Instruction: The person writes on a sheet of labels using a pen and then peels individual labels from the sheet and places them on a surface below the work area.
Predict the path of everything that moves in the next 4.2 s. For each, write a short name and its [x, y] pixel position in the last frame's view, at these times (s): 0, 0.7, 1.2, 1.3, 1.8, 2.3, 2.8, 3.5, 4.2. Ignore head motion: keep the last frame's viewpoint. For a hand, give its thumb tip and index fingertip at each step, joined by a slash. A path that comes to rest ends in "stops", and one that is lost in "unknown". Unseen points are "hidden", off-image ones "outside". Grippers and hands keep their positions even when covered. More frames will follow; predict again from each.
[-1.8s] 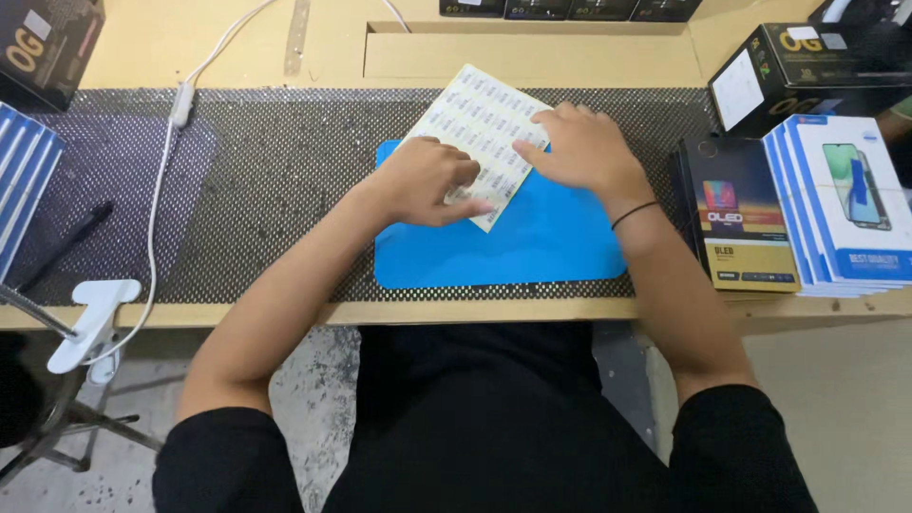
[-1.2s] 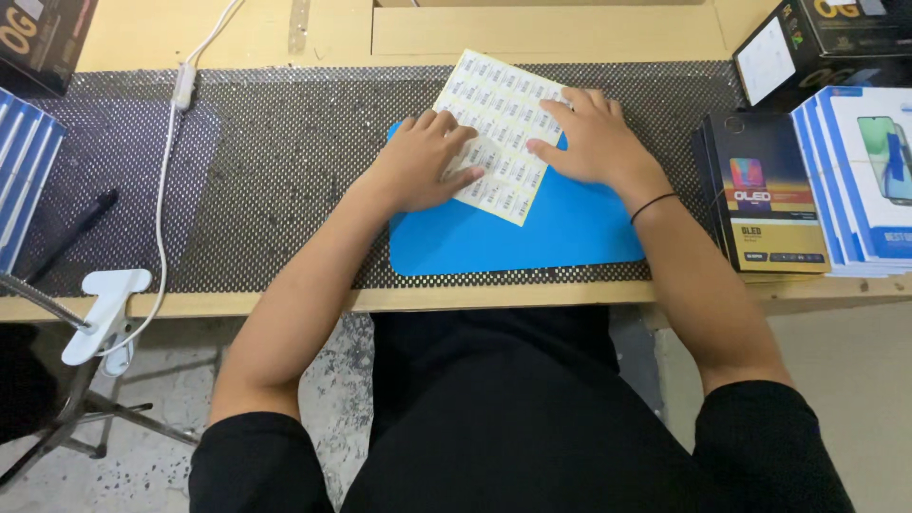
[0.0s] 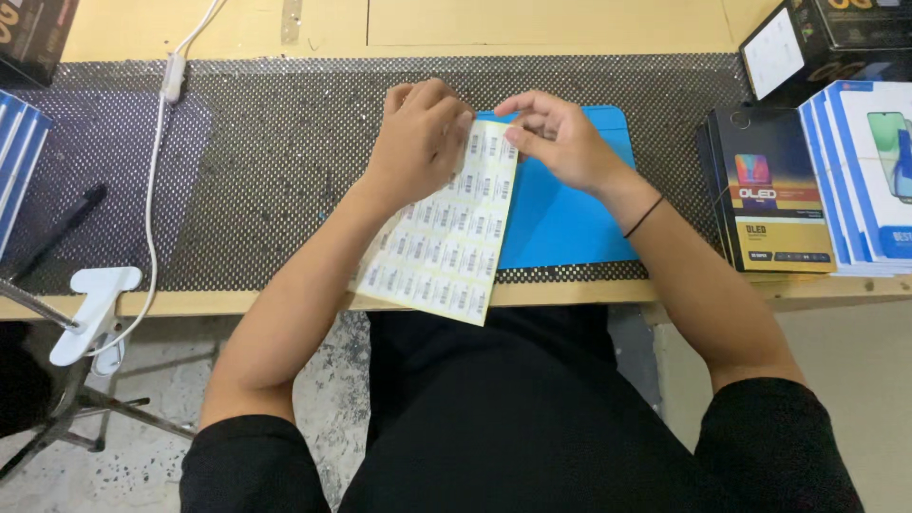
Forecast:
sheet of white barcode labels: [445, 217] [457, 265] [445, 244] [447, 245] [443, 257] [443, 253] [443, 251] [444, 234] [451, 235]
left hand: [465, 115]/[469, 123] [477, 157]/[484, 168] [468, 147]/[470, 145] [468, 145]/[469, 148] [479, 161]/[476, 171] [475, 157]/[476, 165] [485, 165]/[481, 164] [474, 145]/[472, 150] [469, 133]/[470, 144]
right hand: [506, 131]/[496, 118] [496, 151]/[491, 127] [494, 161]/[486, 132] [494, 163]/[484, 135] [486, 173]/[481, 163] [488, 165]/[481, 153] [488, 161]/[481, 137] [503, 145]/[492, 125] [504, 138]/[495, 128]

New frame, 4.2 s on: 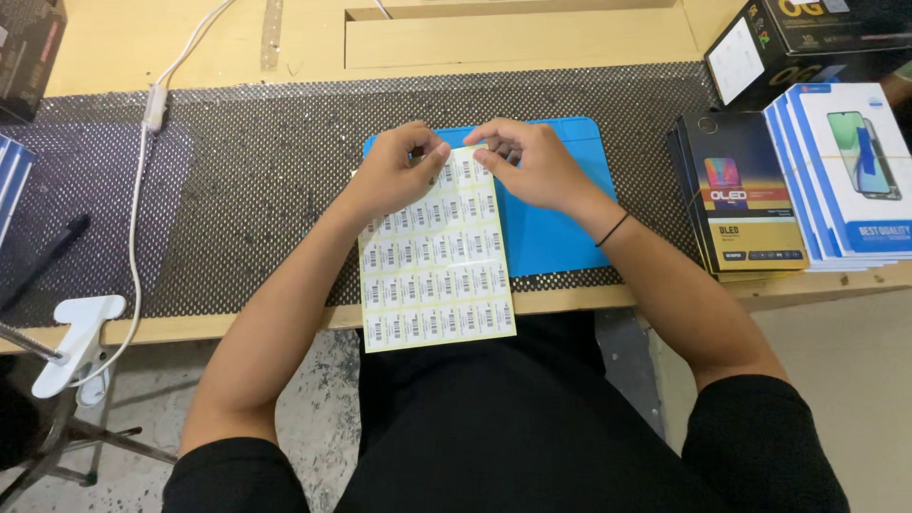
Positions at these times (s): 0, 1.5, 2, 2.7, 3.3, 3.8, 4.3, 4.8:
sheet of white barcode labels: [432, 249] [435, 246] [460, 221] [462, 217] [471, 214] [468, 209] stops
left hand: [444, 150]/[445, 160] [440, 157]/[440, 160] [427, 145]/[418, 144] [419, 133]/[406, 146] [410, 119]/[390, 151] [403, 117]/[384, 144] [404, 121]/[388, 143] [401, 113]/[390, 135]
right hand: [477, 154]/[469, 144] [483, 151]/[472, 145] [508, 135]/[499, 123] [518, 134]/[515, 133] [522, 125]/[518, 131] stops

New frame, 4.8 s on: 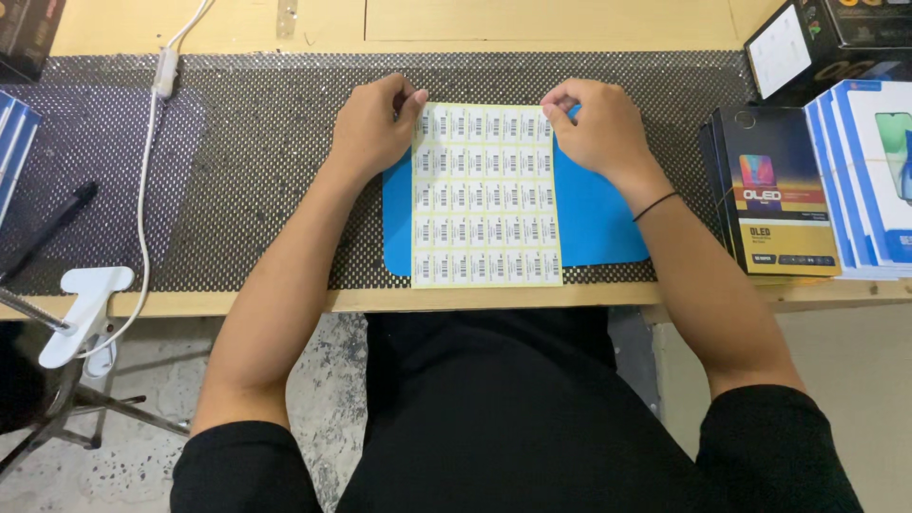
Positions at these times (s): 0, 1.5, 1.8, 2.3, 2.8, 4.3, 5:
sheet of white barcode labels: [486, 194] [489, 172] [489, 173] [483, 201] [493, 206] [492, 215] [496, 216]
left hand: [424, 92]/[411, 115] [416, 77]/[413, 92] [424, 76]/[425, 85] [457, 115]/[454, 112] [460, 125]/[455, 118] [459, 138]/[453, 120] [459, 148]/[449, 128]
right hand: [548, 107]/[542, 112] [553, 85]/[559, 64] [555, 81]/[555, 74] [534, 102]/[530, 99] [531, 104]/[528, 106] [518, 133]/[517, 128] [519, 137]/[513, 127]

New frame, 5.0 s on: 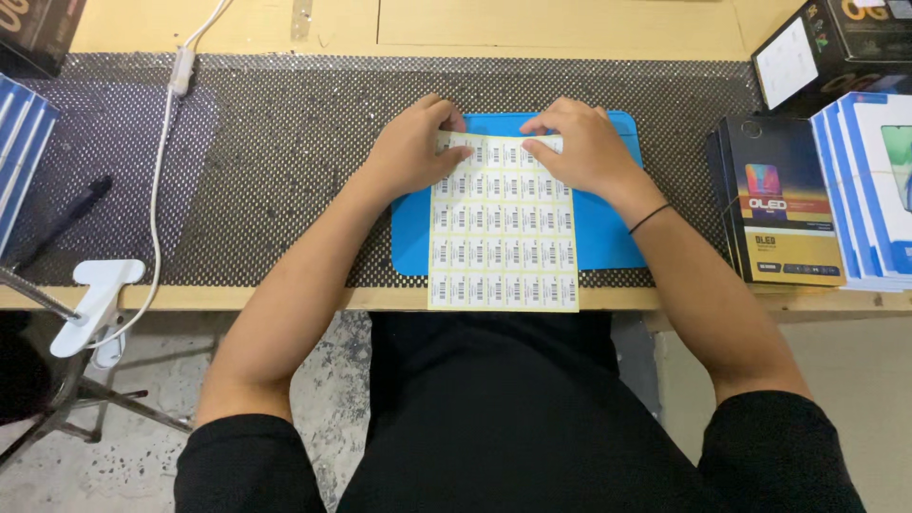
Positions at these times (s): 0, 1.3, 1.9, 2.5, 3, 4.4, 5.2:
black pen: [64, 222] hidden [479, 143] [565, 147] [542, 130] [541, 124] [558, 112]
left hand: [468, 151]/[459, 132] [115, 188]/[75, 167] [515, 109]/[514, 96] [478, 115]/[484, 100] [455, 183]/[463, 138] [457, 181]/[463, 136] [456, 184]/[469, 142]
right hand: [527, 142]/[522, 132] [523, 143]/[520, 134] [502, 157]/[507, 170] [501, 168]/[522, 158] [486, 157]/[509, 167] [484, 156]/[505, 164] [498, 130]/[519, 141]

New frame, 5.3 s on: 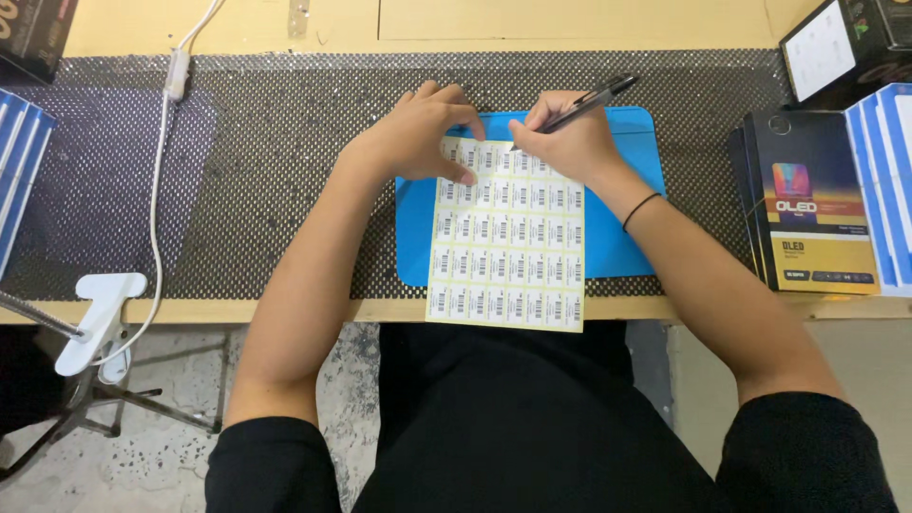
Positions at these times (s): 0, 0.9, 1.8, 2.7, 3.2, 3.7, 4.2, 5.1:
black pen: [574, 113] [569, 109] [571, 111] [582, 130] [583, 128] [583, 128] [594, 109] [592, 107]
right hand: [510, 123]/[529, 136] [510, 123]/[529, 136] [511, 120]/[531, 136] [515, 156]/[534, 168] [516, 156]/[535, 164] [515, 153]/[537, 164] [526, 124]/[547, 138] [525, 117]/[548, 134]

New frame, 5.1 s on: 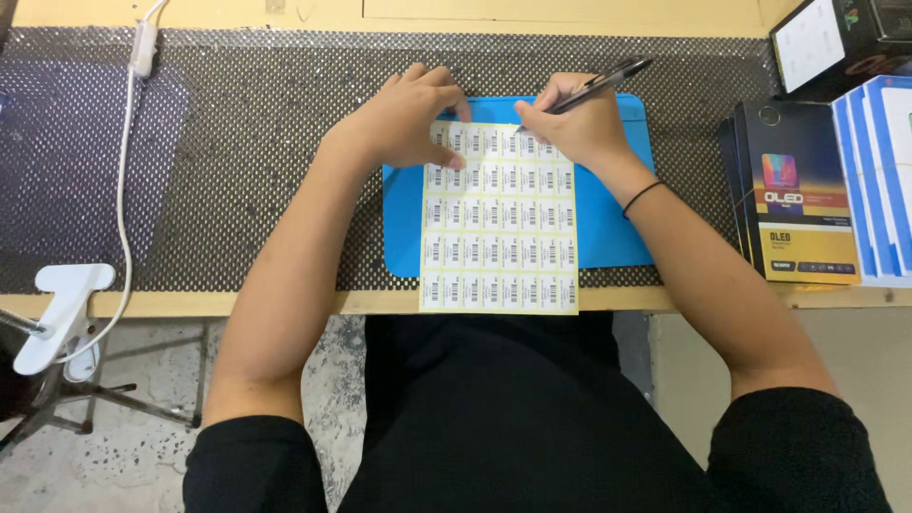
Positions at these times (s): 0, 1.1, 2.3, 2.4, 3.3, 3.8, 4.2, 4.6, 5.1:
black pen: [584, 94] [602, 89] [593, 114] [594, 113] [595, 113] [598, 110] [597, 112] [603, 116] [623, 165]
left hand: [458, 169]/[467, 120] [457, 171]/[465, 121] [457, 169]/[466, 121] [457, 168]/[466, 122] [458, 168]/[467, 121] [461, 137]/[450, 129] [468, 155]/[440, 135] [467, 164]/[442, 141] [493, 162]/[500, 120]
right hand: [516, 104]/[539, 122] [533, 99]/[551, 119] [525, 147]/[546, 154] [525, 146]/[547, 153] [524, 143]/[545, 153] [524, 140]/[544, 151] [525, 143]/[544, 153] [533, 157]/[554, 168] [545, 187]/[564, 198]

